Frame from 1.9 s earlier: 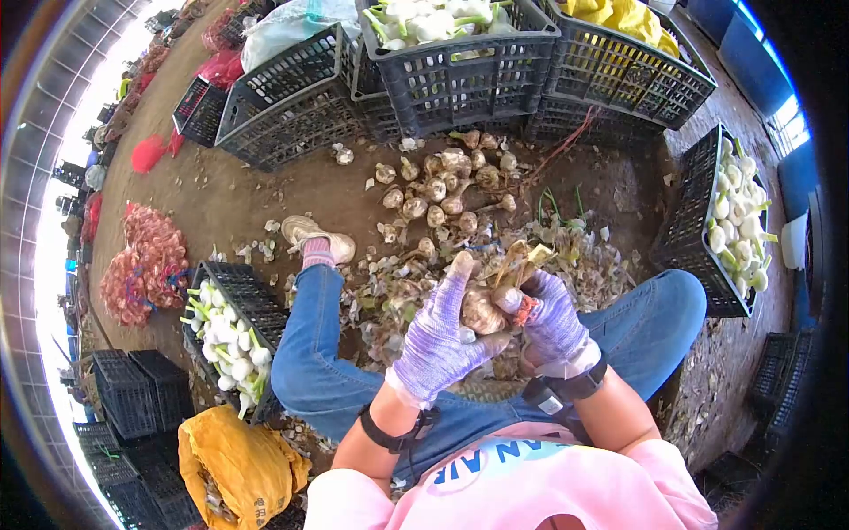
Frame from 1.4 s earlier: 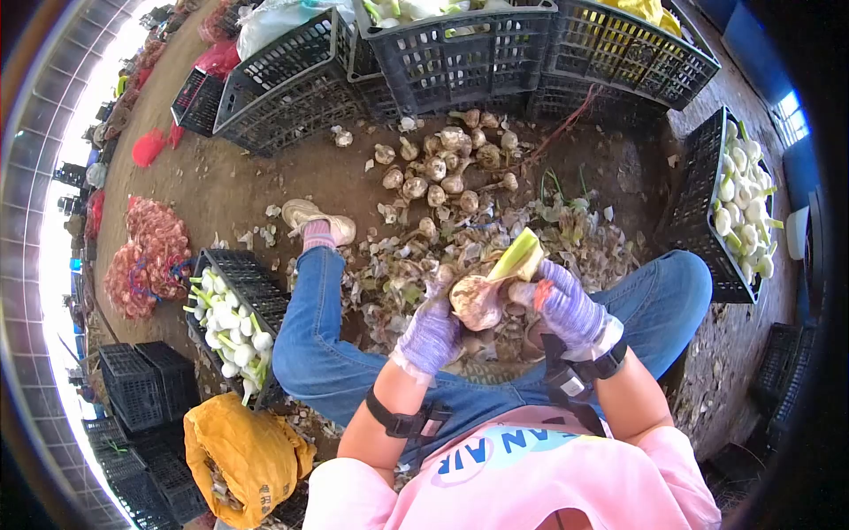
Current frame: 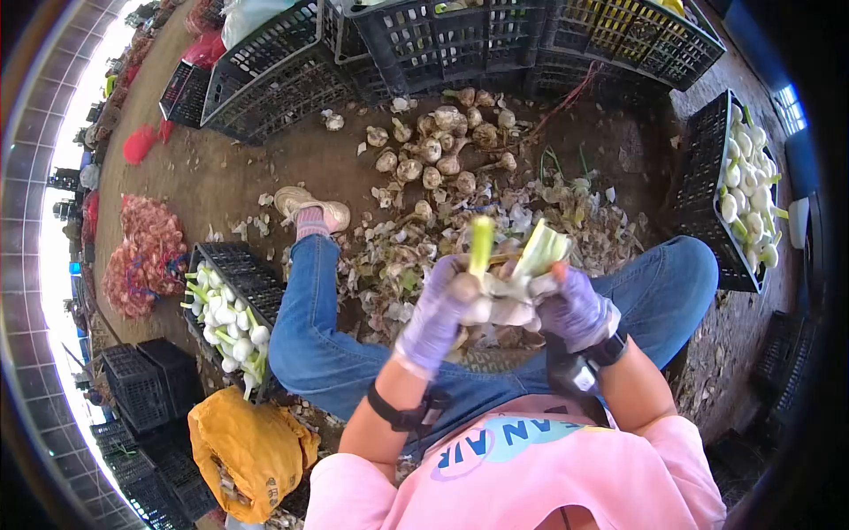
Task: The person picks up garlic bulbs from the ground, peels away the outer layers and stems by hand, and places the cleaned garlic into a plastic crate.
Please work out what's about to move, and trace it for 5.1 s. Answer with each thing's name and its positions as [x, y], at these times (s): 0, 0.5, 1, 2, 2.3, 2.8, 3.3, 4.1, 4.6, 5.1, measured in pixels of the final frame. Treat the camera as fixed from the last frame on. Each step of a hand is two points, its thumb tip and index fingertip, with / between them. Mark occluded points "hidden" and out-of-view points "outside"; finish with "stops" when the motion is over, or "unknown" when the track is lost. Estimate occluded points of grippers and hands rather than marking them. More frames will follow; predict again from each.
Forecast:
garlic bulb with long green stem: [472, 294] [466, 269] [491, 245] [467, 285] [467, 259] [727, 186] hidden hidden hidden hidden
garlic bulb with short stem: [447, 118] [447, 118] [447, 118] [447, 118] [447, 118] [447, 118] [458, 160] [480, 264] [482, 267] [489, 254]
left hand: [473, 287]/[470, 255] [455, 295]/[461, 230] [452, 260]/[487, 246] [434, 260]/[458, 254] [438, 238]/[454, 232] [448, 186]/[434, 173] [460, 128]/[442, 105] [499, 290]/[462, 226] [462, 244]/[477, 232] [469, 262]/[466, 242]
right hand: [567, 266]/[511, 269] [583, 214]/[565, 206] [507, 279]/[511, 272] [494, 335]/[489, 322] [499, 296]/[498, 249] [729, 199]/[723, 177] [697, 135]/[684, 131] [504, 232]/[493, 222] [529, 256]/[506, 233] [573, 205]/[549, 197]

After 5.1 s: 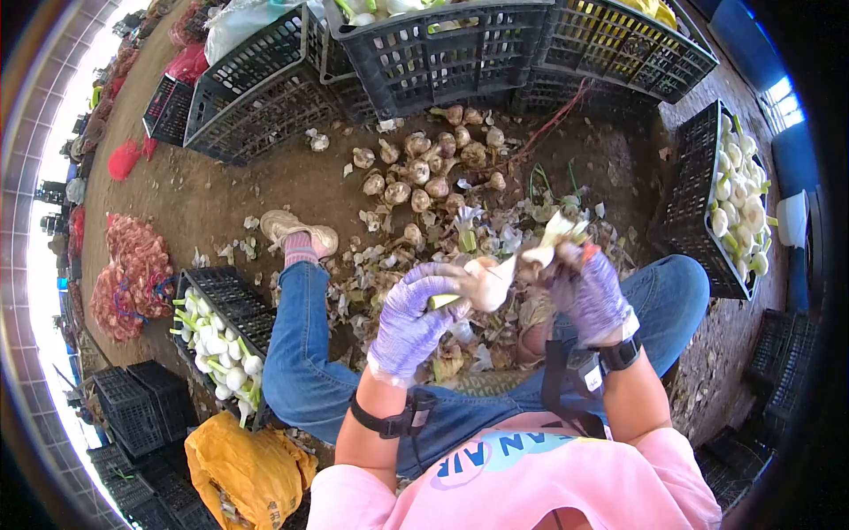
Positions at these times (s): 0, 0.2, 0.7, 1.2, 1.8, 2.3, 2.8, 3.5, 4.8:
garlic bulb with short stem: [483, 284] [466, 294] [471, 277] [480, 286] [431, 291] [431, 290] [439, 284] hidden [434, 362]
large pinkish garlic bulb: [447, 143] [447, 143] [447, 143] [447, 143] [447, 143] [438, 152] [424, 164] [458, 336] [465, 345]
left hand: [468, 304]/[465, 284] [435, 317]/[429, 286] [432, 278]/[460, 262] [448, 280]/[453, 268] [411, 232]/[423, 233] [403, 231]/[415, 234] [414, 237]/[391, 220] [489, 365]/[433, 307] [423, 369]/[410, 339]
right hand: [572, 245]/[547, 235] [630, 209]/[617, 186] [501, 303]/[507, 277] [509, 291]/[512, 265] [454, 159]/[447, 148] [443, 159]/[434, 142] [444, 152]/[436, 144] [499, 325]/[480, 294] [510, 299]/[480, 272]

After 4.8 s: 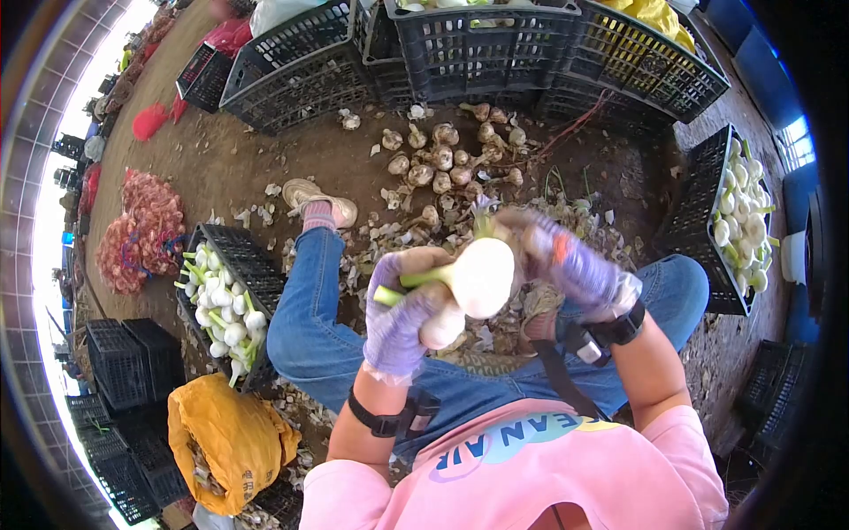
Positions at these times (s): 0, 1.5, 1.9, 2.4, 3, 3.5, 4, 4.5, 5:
brownish garlic bulb: [492, 154] [492, 154] [492, 154] [454, 149] [479, 253] [479, 253] [478, 250] [433, 222] [441, 235]
left hand: [443, 292]/[433, 265] [512, 235]/[492, 210] [447, 190]/[438, 182] [473, 186]/[442, 145] [506, 286]/[469, 219] [465, 247]/[470, 231] [472, 264]/[470, 243] [409, 241]/[414, 222] [425, 213]/[439, 224]
right hand: [526, 241]/[499, 225] [751, 185]/[741, 171] [514, 149]/[511, 138] [479, 147]/[474, 139] [506, 244]/[493, 231] [521, 262]/[501, 241] [550, 230]/[523, 231] [546, 260]/[546, 213] [500, 156]/[498, 151]

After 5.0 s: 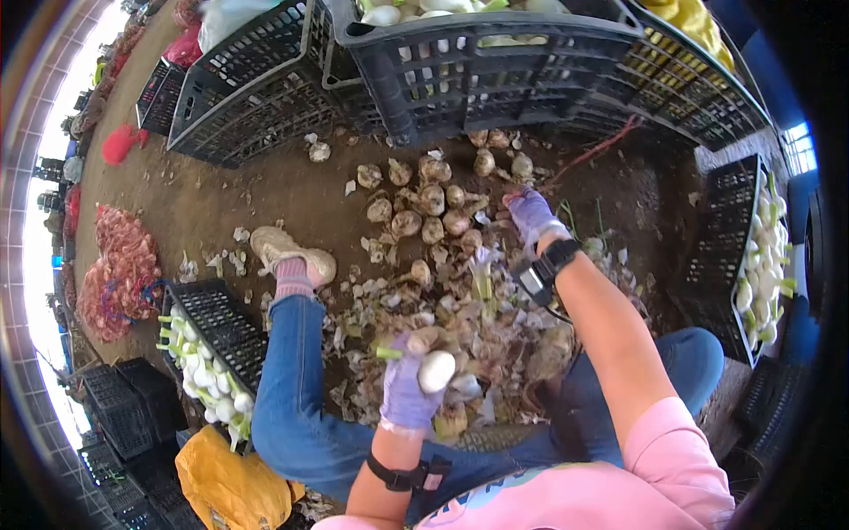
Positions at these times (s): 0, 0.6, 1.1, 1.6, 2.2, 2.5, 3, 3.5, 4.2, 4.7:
brownish garlic bulb: [436, 371] [432, 346] hidden hidden [448, 477] [456, 460] [447, 449] [442, 443] [494, 444] [555, 398]
garlic bulb with long dry stem: [484, 163] [441, 218] [442, 422] [472, 462] [484, 442] [491, 434] [468, 422] [457, 404] [522, 403] [591, 360]
left hand: [415, 345]/[434, 344] [422, 325]/[406, 297] [465, 437]/[416, 412] [477, 480]/[461, 447] [474, 483]/[475, 416] [474, 449]/[475, 432] [430, 432]/[440, 398] [419, 427]/[440, 393] [487, 431]/[476, 404] [559, 388]/[550, 362]
right hand: [504, 202]/[501, 194] [455, 219]/[447, 196] [500, 431]/[490, 393] [509, 472]/[499, 444] [583, 429]/[529, 416] [563, 427]/[535, 410] [494, 466]/[485, 434] [513, 433]/[529, 394] [503, 449]/[503, 389] [569, 384]/[589, 326]

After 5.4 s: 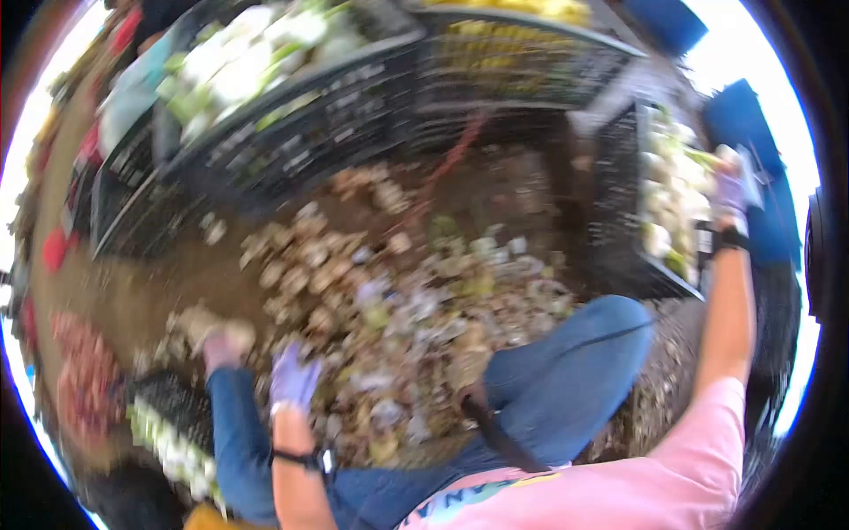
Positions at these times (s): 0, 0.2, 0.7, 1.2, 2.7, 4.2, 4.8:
small garlic bulb: [318, 282] [318, 282] [319, 292] [334, 447] [360, 457] [360, 487] [357, 472]
left hand: [319, 362]/[298, 342] [308, 332]/[287, 316] [329, 303]/[316, 282] [357, 448]/[318, 440] [353, 472]/[342, 417] [339, 502]/[332, 477] [340, 483]/[329, 460]
right hand: [721, 158]/[724, 156] [704, 163]/[700, 167] [675, 170]/[668, 157] [359, 444]/[349, 420] [401, 463]/[371, 435] [392, 461]/[390, 445] [373, 477]/[372, 451]

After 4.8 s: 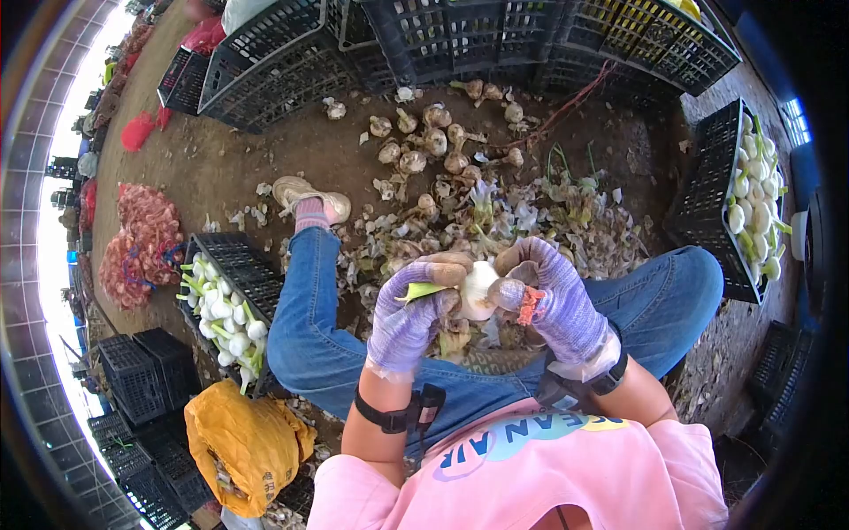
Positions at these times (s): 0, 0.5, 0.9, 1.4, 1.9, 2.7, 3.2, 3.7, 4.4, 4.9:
small garlic bulb: [478, 290] [468, 278] [446, 288] [427, 190] [432, 224] [448, 345] [461, 326] [435, 315] [391, 338] hidden
round brownish garlic bulb: [411, 162] [411, 162] [411, 162] [415, 151] [458, 181] [477, 284] [486, 282] [436, 245] [388, 287] [195, 347]
left hand: [453, 301]/[449, 274] [440, 303]/[438, 285] [414, 272]/[425, 264] [425, 167]/[404, 149] [472, 204]/[449, 171] [431, 260]/[485, 265] [483, 293]/[478, 254] [410, 274]/[414, 232] [352, 290]/[367, 264] [192, 348]/[191, 348]
right hand: [498, 291]/[498, 272] [500, 277]/[500, 265] [485, 279]/[477, 272] [482, 270]/[482, 253] [512, 199]/[504, 190] [527, 294]/[513, 269] [550, 258]/[517, 248] [663, 222]/[658, 183] [502, 245]/[508, 228] [454, 286]/[453, 276]

